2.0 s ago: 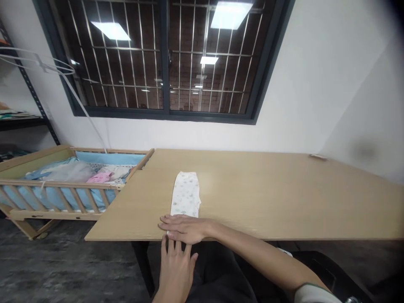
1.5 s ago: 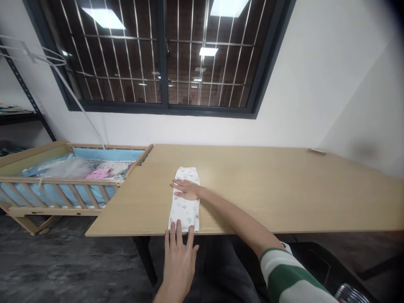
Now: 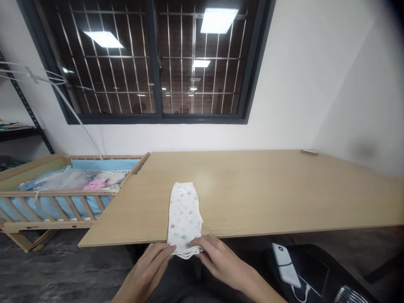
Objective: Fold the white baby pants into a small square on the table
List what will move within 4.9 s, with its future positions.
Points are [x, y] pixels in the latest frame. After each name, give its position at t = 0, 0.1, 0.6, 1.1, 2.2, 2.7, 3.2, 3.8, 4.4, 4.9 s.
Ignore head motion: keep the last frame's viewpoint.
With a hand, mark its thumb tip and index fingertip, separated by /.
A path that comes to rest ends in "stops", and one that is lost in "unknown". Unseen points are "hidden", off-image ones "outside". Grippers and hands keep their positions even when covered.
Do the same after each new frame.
white printed baby pants: [185, 219] [187, 220] [187, 204] [190, 207] [185, 208] [186, 209] [189, 208] [190, 197] stops
left hand: [167, 260]/[178, 248] [167, 260]/[179, 249] [177, 185]/[178, 187] [183, 196]/[181, 191] [192, 229]/[187, 214] [182, 240]/[181, 226] [177, 203]/[179, 202] [179, 191]/[180, 189] [190, 204]/[182, 192] [183, 205]/[182, 193]
right hand: [201, 252]/[189, 246] [204, 253]/[191, 247] [194, 185]/[192, 180] [189, 187]/[188, 179] [180, 195]/[177, 186] [199, 241]/[192, 223] [200, 202]/[196, 202] [199, 188]/[198, 185] [192, 199]/[190, 190] [198, 206]/[192, 191]

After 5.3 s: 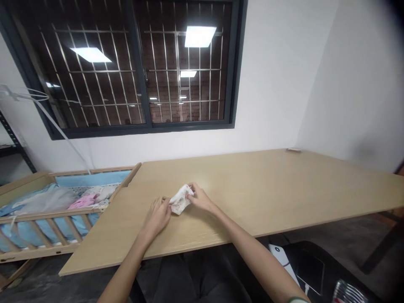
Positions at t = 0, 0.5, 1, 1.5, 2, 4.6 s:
white printed baby pants: [181, 199] [181, 209] [177, 211] [177, 211] [177, 211] hidden
left hand: [169, 205]/[173, 201] [173, 213]/[171, 207] [190, 225]/[184, 213] [190, 227]/[183, 217] [187, 224]/[183, 214] unknown
right hand: [187, 194]/[186, 188] [179, 194]/[183, 187] [171, 207]/[166, 202] [175, 214]/[168, 208] [179, 199]/[177, 192] [193, 193]/[184, 184]

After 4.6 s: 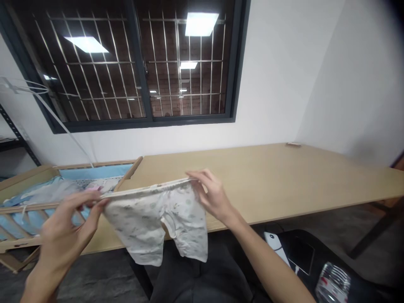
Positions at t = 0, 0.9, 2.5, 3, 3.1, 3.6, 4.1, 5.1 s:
white printed baby pants: [159, 217] [185, 214] [180, 199] [174, 202] [172, 202] [166, 208] [165, 200] [165, 200]
right hand: [194, 183]/[186, 175] [200, 187]/[196, 185] unknown

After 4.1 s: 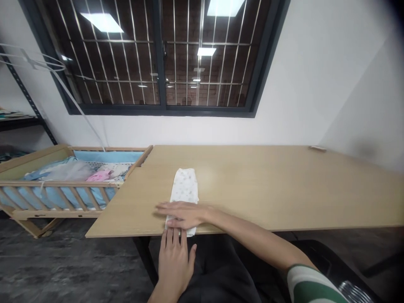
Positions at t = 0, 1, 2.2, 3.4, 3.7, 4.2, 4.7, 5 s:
left hand: [192, 244]/[185, 226] [189, 244]/[185, 222] [173, 207]/[177, 205] [201, 221]/[190, 209] [199, 221]/[192, 205] [189, 216]/[188, 206] [178, 201]/[179, 202] [179, 198]/[177, 197]
right hand: [167, 224]/[154, 211] [179, 178]/[177, 170] [201, 208]/[193, 202] [175, 210]/[167, 204] [179, 193]/[173, 186] [185, 187]/[182, 180] [197, 210]/[191, 199] [197, 191]/[193, 189]

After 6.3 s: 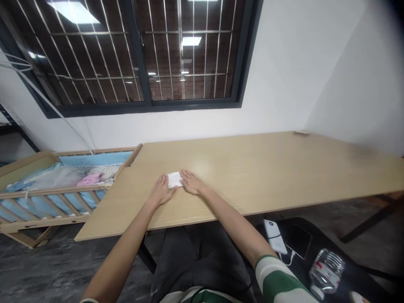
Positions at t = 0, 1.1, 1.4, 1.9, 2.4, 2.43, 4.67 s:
white printed baby pants: [175, 179] [177, 185] [179, 188] [178, 187] [178, 187] [178, 187] hidden
left hand: [176, 185]/[170, 176] [170, 189]/[166, 182] [177, 193]/[171, 191] [192, 206]/[183, 198] [191, 206]/[182, 194] [191, 206]/[182, 194] unknown
right hand: [181, 180]/[179, 172] [179, 172]/[180, 165] [177, 175]/[176, 171] [173, 196]/[166, 192] [178, 183]/[174, 176] [178, 183]/[174, 175] outside/[98, 270]

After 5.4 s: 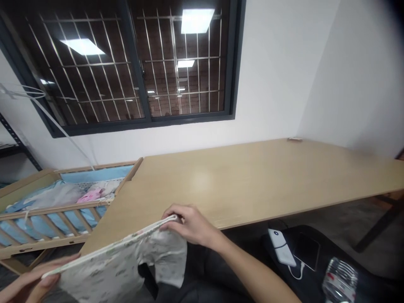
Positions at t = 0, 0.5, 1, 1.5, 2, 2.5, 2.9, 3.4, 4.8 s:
white printed baby pants: [126, 265] [181, 204] [188, 211] [189, 207] [185, 205] [180, 205] [176, 210] [173, 213] [178, 206]
right hand: [162, 226]/[163, 222] [205, 161]/[198, 161] [203, 177]/[198, 175] [199, 174]/[197, 172] [199, 175]/[198, 173] [187, 168]/[188, 165] [170, 176]/[171, 172] [168, 176]/[168, 173] [172, 183]/[170, 178]

